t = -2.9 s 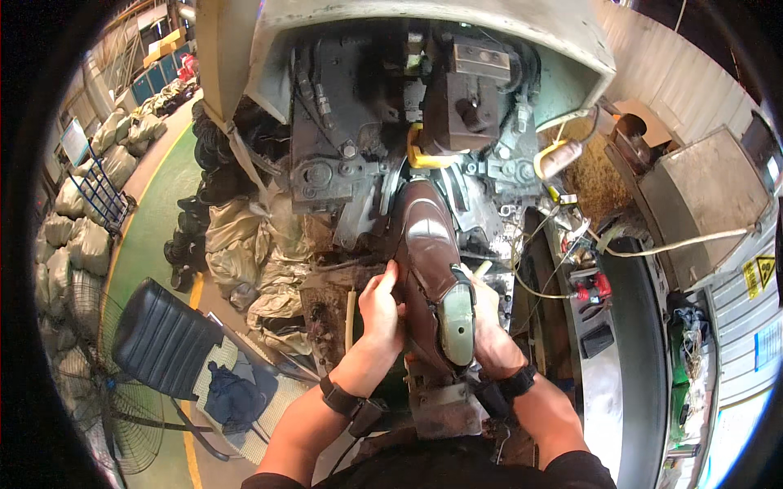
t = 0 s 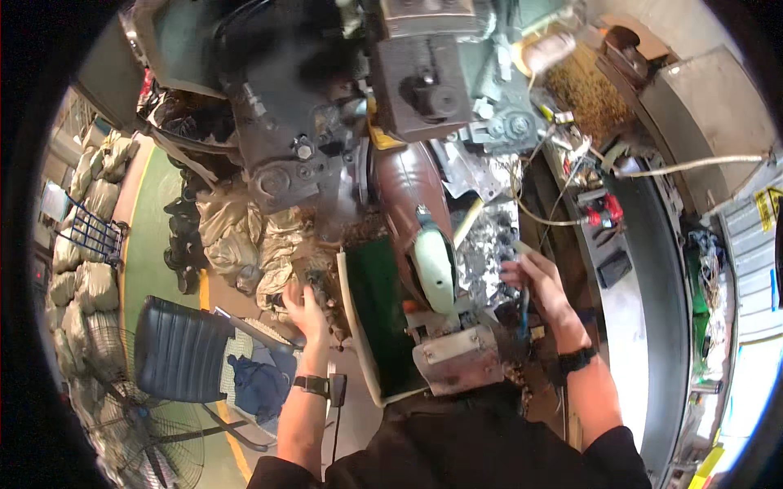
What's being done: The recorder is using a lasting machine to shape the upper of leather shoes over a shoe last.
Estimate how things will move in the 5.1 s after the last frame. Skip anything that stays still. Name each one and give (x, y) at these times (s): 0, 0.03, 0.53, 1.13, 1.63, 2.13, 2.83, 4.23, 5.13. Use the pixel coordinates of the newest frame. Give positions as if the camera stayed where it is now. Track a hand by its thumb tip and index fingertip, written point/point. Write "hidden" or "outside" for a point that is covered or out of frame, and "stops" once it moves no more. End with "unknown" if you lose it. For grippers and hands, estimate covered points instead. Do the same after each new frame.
brown leather shoe on green last: (414, 220) (414, 220) (395, 201) (389, 205) (393, 208) (397, 209) (402, 215) (480, 333) (617, 459)
left hand: (305, 298)/(294, 294) (304, 287)/(291, 279) (446, 248)/(382, 205) (443, 249)/(384, 207) (441, 251)/(383, 210) (439, 251)/(382, 210) (442, 249)/(386, 208) (481, 345)/(454, 261) (576, 335)/(572, 326)
right hand: (523, 257)/(516, 249) (518, 255)/(510, 246) (490, 259)/(484, 241) (485, 256)/(480, 240) (487, 257)/(480, 242) (484, 255)/(480, 241) (491, 257)/(483, 240) (506, 404)/(559, 368) (617, 483)/(610, 474)

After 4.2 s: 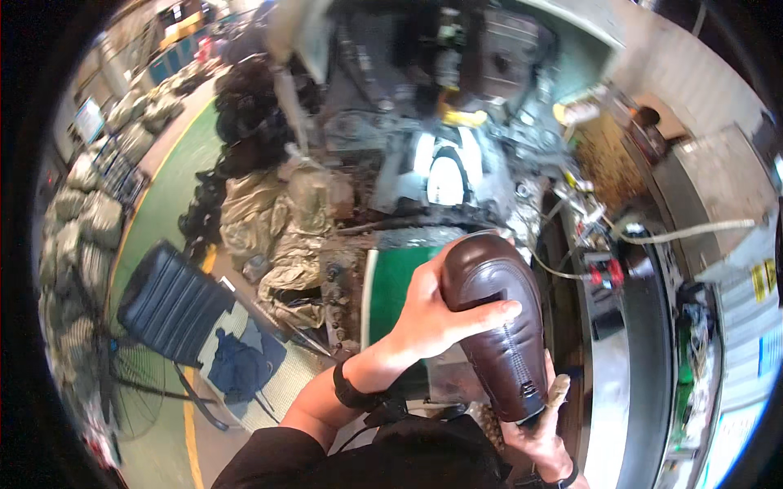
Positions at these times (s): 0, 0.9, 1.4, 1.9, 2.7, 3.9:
brown leather shoe on green last: (499, 324) outside outside stops
brown leather shoe upper: hidden (651, 275) (651, 275) (611, 362) (645, 426) (625, 419)
green shoe last: hidden (647, 243) (647, 243) (647, 243) (640, 280) (620, 442)
left hand: (512, 305)/(500, 245) (567, 381)/(564, 374) (632, 317)/(634, 296) (645, 296)/(643, 291) (618, 273)/(627, 256) (630, 389)/(621, 391)
right hand: (503, 407)/(560, 364) outside (582, 476)/(584, 472) (640, 405)/(625, 415) (625, 450)/(614, 456) (577, 445)/(611, 453)

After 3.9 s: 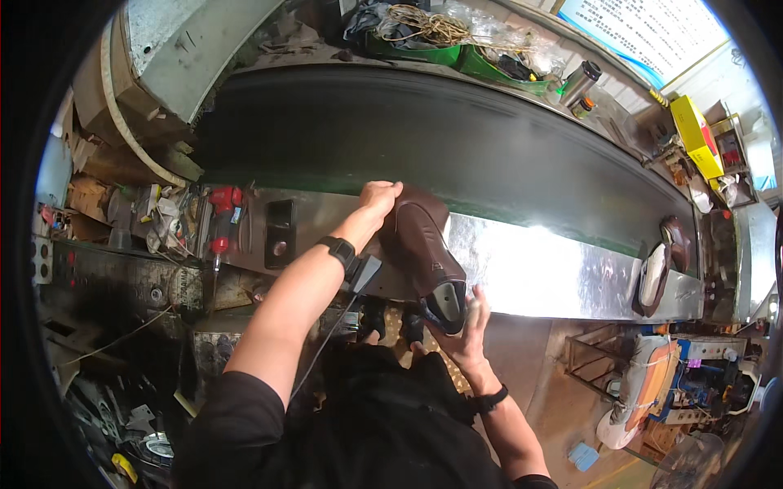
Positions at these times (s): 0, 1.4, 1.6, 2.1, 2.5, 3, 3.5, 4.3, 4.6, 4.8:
brown leather shoe upper: (425, 251) (267, 411) (227, 461) (186, 467) (183, 450) (187, 441) (190, 431) (188, 439) (187, 431) (188, 432)
green shoe last: (447, 302) (343, 465) outside (210, 486) (210, 474) (222, 468) (231, 463) (224, 470) (225, 461) (224, 462)
left hand: (402, 183)/(400, 195) (195, 384)/(194, 375) (166, 464)/(172, 445) (193, 478)/(190, 468) (193, 467)/(188, 454) (194, 460)/(189, 446) (200, 449)/(196, 437) (189, 464)/(185, 448) (189, 458)/(185, 444) (187, 459)/(185, 444)
right hand: (433, 325)/(467, 300) (281, 383)/(274, 365) (231, 428)/(232, 426) (181, 455)/(182, 449) (183, 438)/(179, 429) (189, 427)/(183, 417) (183, 422)/(179, 410) (181, 424)/(185, 422) (181, 414)/(181, 411) (180, 416)/(180, 414)

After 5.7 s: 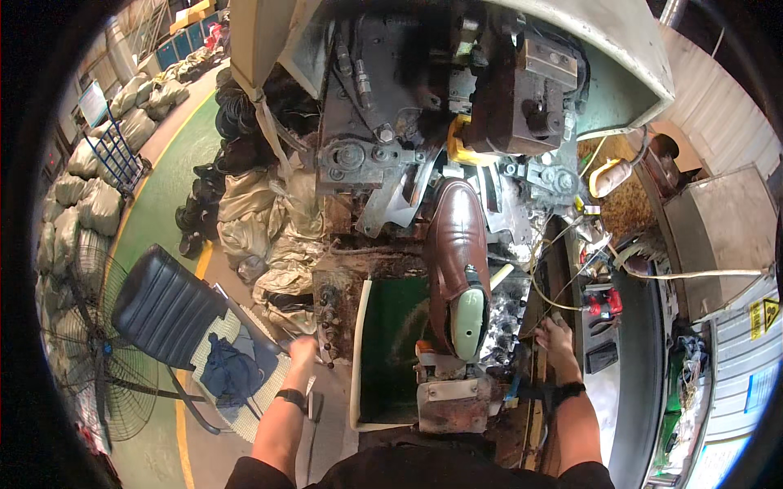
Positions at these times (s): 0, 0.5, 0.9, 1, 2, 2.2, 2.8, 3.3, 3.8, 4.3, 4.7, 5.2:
brown leather shoe upper: (458, 257) (458, 257) (456, 250) (452, 246) (458, 252) (460, 253) (467, 261) (473, 268) (467, 263) (475, 350) (546, 409) (578, 448)
green shoe last: (467, 322) (467, 322) (459, 289) (451, 283) (442, 286) (439, 287) (446, 288) (459, 302) (456, 301) (532, 348) (538, 426) (573, 459)
left hand: (322, 336)/(322, 337) (377, 300)/(368, 281) (485, 315)/(452, 260) (474, 312)/(452, 259) unknown
right hand: (547, 320)/(550, 318) (537, 317)/(531, 308) (505, 315)/(510, 302) (504, 314)/(508, 301) (498, 311)/(501, 299) (497, 310)/(500, 298) (500, 310)/(503, 296) (515, 309)/(519, 293) (436, 332)/(503, 279) (535, 392)/(529, 340) (575, 431)/(553, 413) (596, 484)/(593, 474)

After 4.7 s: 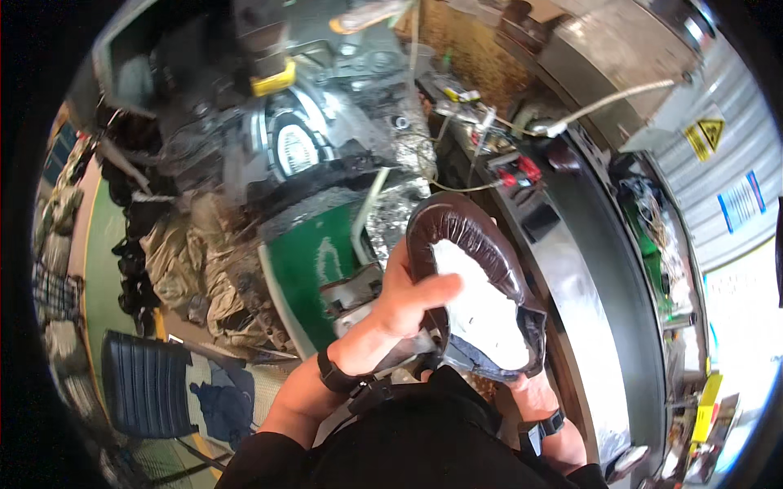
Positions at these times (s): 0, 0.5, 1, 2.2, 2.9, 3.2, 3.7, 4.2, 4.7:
brown leather shoe upper: (477, 284) (559, 321) (637, 388) (643, 413) stops
green shoe last: (480, 306) (561, 333) (631, 383) (644, 390) (644, 390) hidden hidden hidden hidden
brown leather shoe upper: (563, 155) (563, 155) (563, 155) (588, 290) (587, 338) (600, 340) (557, 321) (544, 325) (537, 321)
green shoe last: hidden (550, 133) (550, 133) hidden (600, 208) (598, 284) (562, 358) (559, 360) (556, 355)
left hand: (445, 265)/(472, 221) (547, 278)/(546, 275) (545, 291)/(538, 294) (536, 159)/(539, 142) (578, 216)/(594, 209) (577, 316)/(590, 322) (592, 274)/(585, 280) (582, 283)/(567, 277) (580, 294)/(569, 271)
right hand: (535, 300)/(499, 290) (604, 349)/(595, 340) (634, 375)/(637, 373) (602, 313)/(599, 324) (595, 379)/(594, 380) (616, 380)/(608, 375) (560, 361)/(587, 349) (553, 360)/(588, 354) (582, 348)/(594, 331)

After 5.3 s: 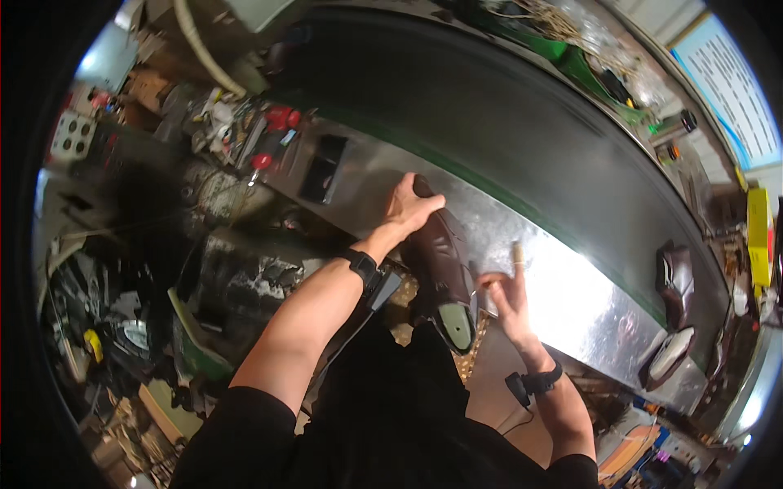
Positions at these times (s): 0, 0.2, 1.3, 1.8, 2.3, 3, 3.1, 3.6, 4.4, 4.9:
brown leather shoe upper: (440, 263) (413, 269) (165, 333) (175, 329) (180, 323) (186, 321) (186, 321) (186, 321) (175, 323) (178, 320)
green shoe last: (455, 326) (437, 349) (175, 371) (192, 371) (202, 368) (222, 358) (222, 358) (222, 358) (178, 376) (181, 371)
left hand: (441, 200)/(420, 181) (392, 203)/(372, 184) (153, 370)/(156, 359) (161, 361)/(165, 349) (171, 354)/(173, 343) (185, 385)/(191, 377) (208, 400)/(213, 396) (274, 398)/(274, 395) (156, 362)/(159, 342) (156, 362)/(162, 343)
right hand: (489, 285)/(512, 249) (439, 268)/(459, 237) (161, 331)/(158, 327) (167, 331)/(168, 319) (166, 324)/(166, 313) (212, 275)/(218, 256) (244, 253)/(248, 241) (234, 278)/(244, 248) (158, 324)/(160, 312) (164, 320)/(170, 319)

